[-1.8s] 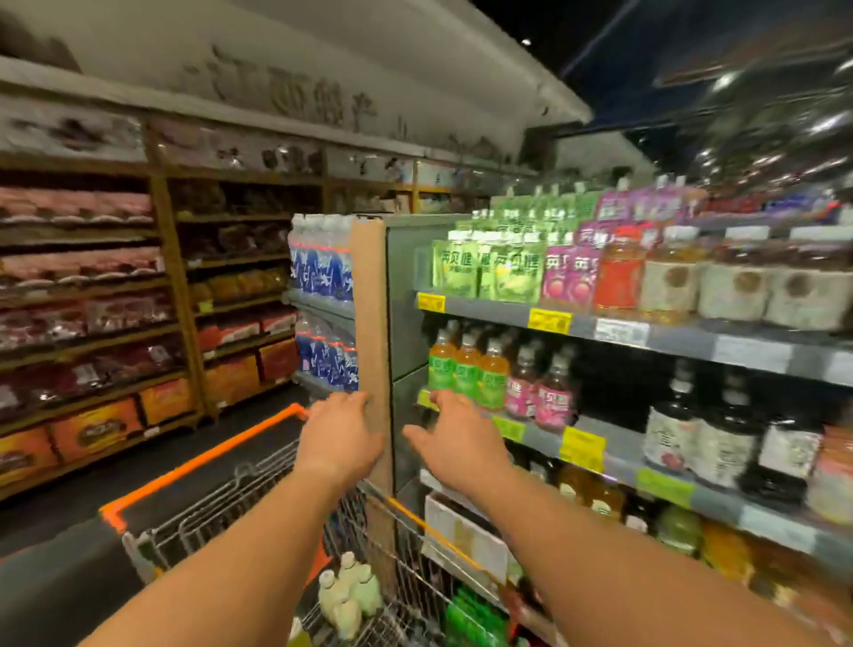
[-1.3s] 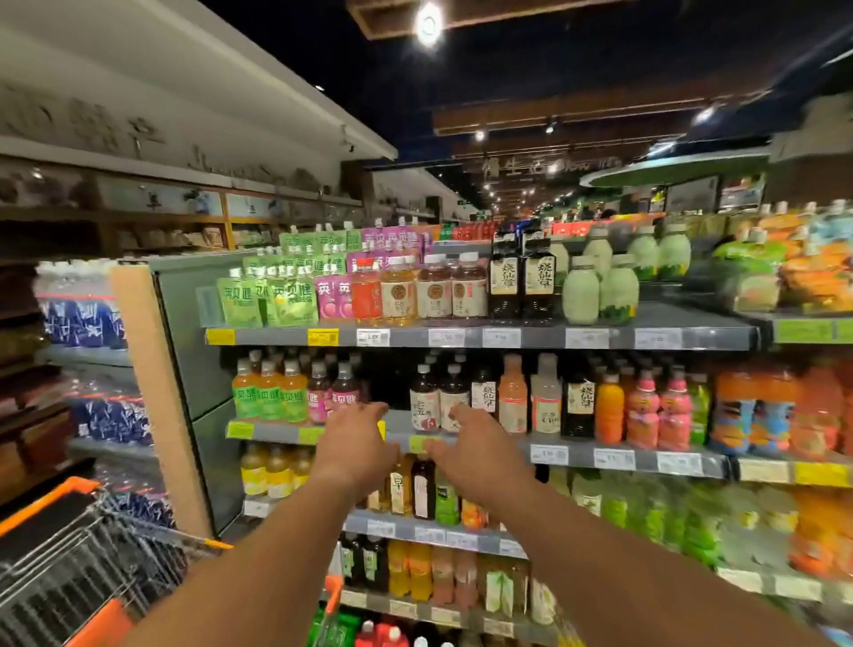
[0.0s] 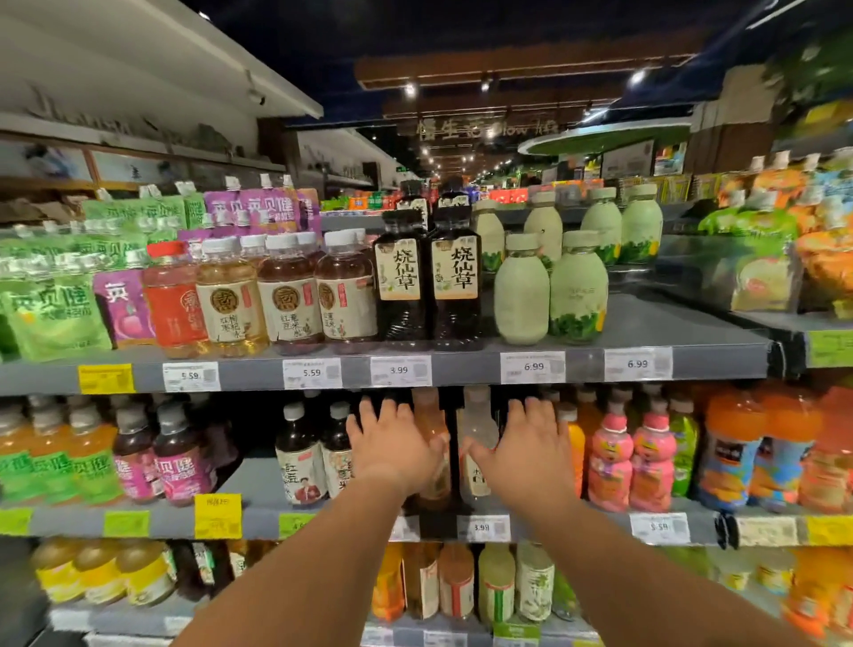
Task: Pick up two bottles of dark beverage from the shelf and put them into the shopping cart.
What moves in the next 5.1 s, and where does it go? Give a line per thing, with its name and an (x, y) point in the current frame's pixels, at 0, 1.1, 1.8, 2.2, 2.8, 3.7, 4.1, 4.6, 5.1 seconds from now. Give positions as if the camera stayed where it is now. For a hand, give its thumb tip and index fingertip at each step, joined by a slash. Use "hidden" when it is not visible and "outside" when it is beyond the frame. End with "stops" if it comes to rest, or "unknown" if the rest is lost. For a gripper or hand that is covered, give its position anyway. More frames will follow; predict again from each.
peach-orange drink bottle with white cap: (432, 451) (439, 445) (239, 608) outside outside outside outside outside outside
cloudy white drink bottle with white cap: (477, 447) (482, 452) (319, 579) outside outside outside outside outside outside
left hand: (441, 429)/(402, 403) (452, 438)/(435, 409) (250, 582)/(237, 569) outside outside outside outside outside outside
right hand: (469, 435)/(514, 402) (464, 435)/(485, 409) (277, 558)/(307, 523) outside outside outside outside outside outside

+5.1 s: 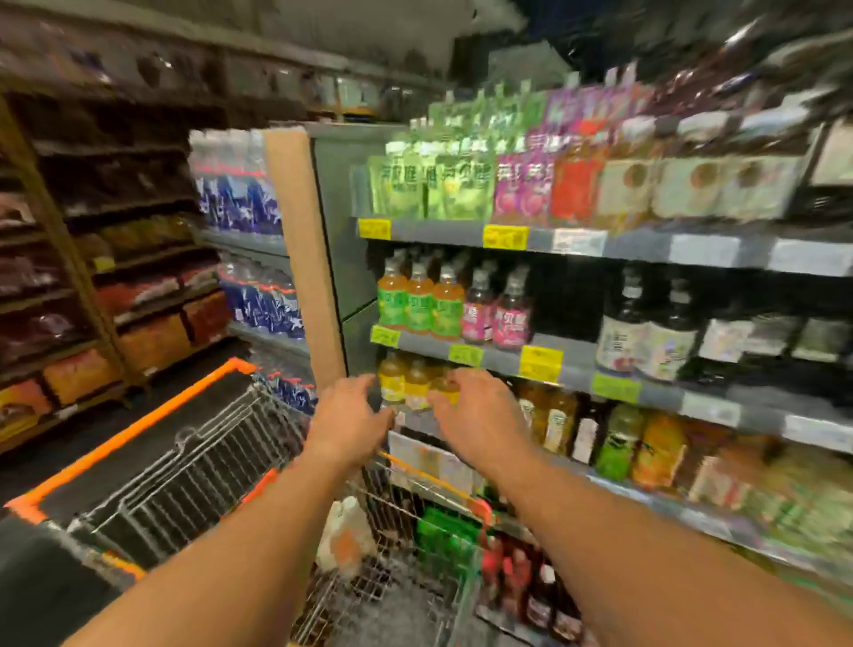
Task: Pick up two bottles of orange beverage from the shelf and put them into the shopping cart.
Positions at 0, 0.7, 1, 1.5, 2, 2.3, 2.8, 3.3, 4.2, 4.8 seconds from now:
small pink sport-cap bottle: outside outside outside outside outside outside outside outside (500, 526) (339, 541)
small pink sport-cap bottle: outside outside outside outside outside outside outside outside (556, 492) (375, 494)
left hand: (394, 407)/(377, 381) outside outside outside outside outside outside outside (525, 526)/(501, 506) (351, 539)/(329, 530)
right hand: (435, 388)/(448, 381) outside outside outside outside outside outside outside (552, 489)/(549, 485) (371, 498)/(376, 501)

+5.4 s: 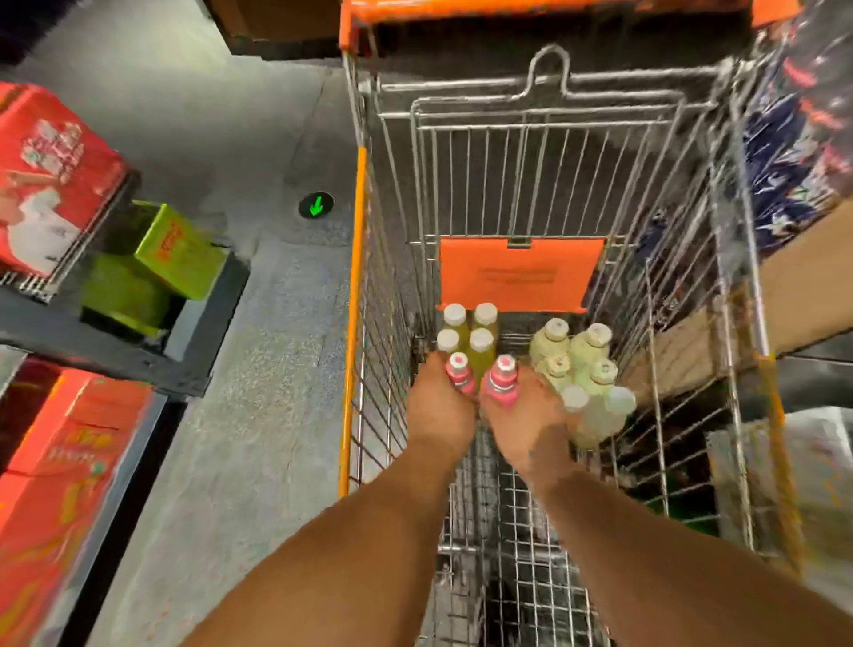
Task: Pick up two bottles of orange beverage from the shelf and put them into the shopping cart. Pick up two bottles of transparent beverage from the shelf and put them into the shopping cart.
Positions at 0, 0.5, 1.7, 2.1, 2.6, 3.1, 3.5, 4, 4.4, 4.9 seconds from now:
small pink sport-cap bottle: (461, 379) (450, 380) (449, 401) stops
small pink sport-cap bottle: (503, 387) (480, 381) (476, 404) stops
left hand: (476, 375)/(462, 375) (458, 381)/(450, 380) (481, 342)/(495, 270) unknown
right hand: (489, 387)/(498, 388) (466, 387)/(474, 378) (532, 372)/(597, 329) unknown

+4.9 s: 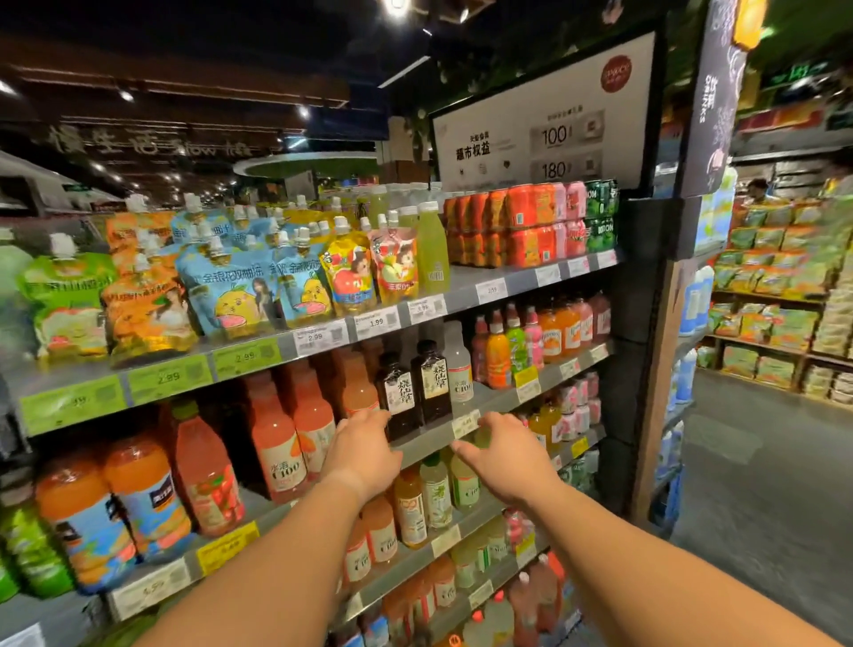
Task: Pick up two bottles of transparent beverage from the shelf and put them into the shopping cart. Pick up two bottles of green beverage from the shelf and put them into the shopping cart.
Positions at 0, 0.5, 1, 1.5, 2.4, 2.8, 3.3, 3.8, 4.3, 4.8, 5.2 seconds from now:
dark herbal drink bottle with black cap: (397, 395) (397, 395) (406, 389) (408, 390) outside hidden hidden hidden hidden hidden hidden
dark herbal drink bottle with black cap: (432, 380) (432, 380) (431, 379) (437, 378) outside hidden hidden hidden hidden hidden hidden
left hand: (397, 449)/(389, 412) (409, 388)/(376, 364) (409, 387)/(383, 373) (419, 393)/(388, 368) outside unknown
right hand: (452, 440)/(478, 420) (432, 371)/(444, 345) (428, 381)/(432, 361) (435, 383)/(427, 347) outside unknown

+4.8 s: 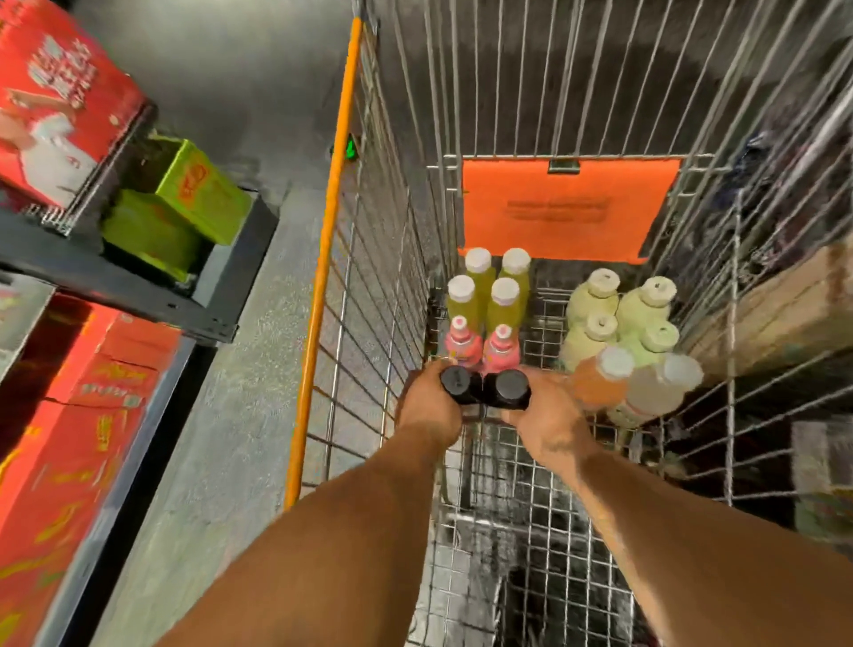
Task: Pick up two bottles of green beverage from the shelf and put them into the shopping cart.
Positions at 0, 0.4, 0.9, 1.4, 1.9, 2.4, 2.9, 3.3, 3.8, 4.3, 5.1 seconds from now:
dark herbal drink bottle with black cap: (460, 392) (455, 362) (454, 350) (456, 341) (432, 374) (432, 374) hidden hidden hidden hidden hidden
dark herbal drink bottle with black cap: (507, 396) (497, 377) (499, 376) (498, 378) (495, 385) (495, 385) hidden hidden hidden hidden hidden
left hand: (453, 392)/(460, 377) (439, 372)/(445, 342) (450, 375)/(446, 340) (454, 378)/(451, 345) (466, 316)/(463, 282) unknown
right hand: (499, 411)/(508, 377) (502, 391)/(505, 353) (479, 397)/(511, 342) (480, 400)/(507, 338) (509, 341)/(552, 297) unknown

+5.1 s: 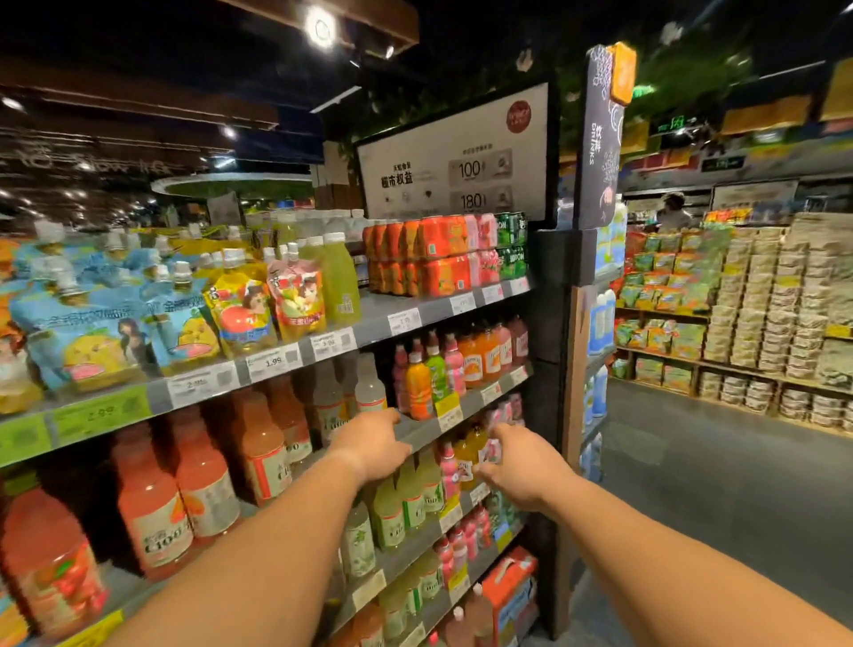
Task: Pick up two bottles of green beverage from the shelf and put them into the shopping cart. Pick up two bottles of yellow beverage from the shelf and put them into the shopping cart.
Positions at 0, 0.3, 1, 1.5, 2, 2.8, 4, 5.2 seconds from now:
small orange bottle with white cap: (418, 387) (418, 387) (418, 384) (422, 377) (381, 421) hidden hidden hidden
small green bottle with white cap: (436, 376) (436, 376) (434, 370) (438, 368) (409, 399) hidden hidden hidden
left hand: (409, 444)/(400, 414) (426, 410)/(417, 398) (429, 379)/(419, 379) (435, 375)/(423, 367) (402, 413)/(377, 398) unknown
right hand: (472, 459)/(491, 426) (446, 412)/(460, 390) (425, 371)/(436, 364) (431, 366)/(435, 358) (400, 400)/(404, 391) unknown

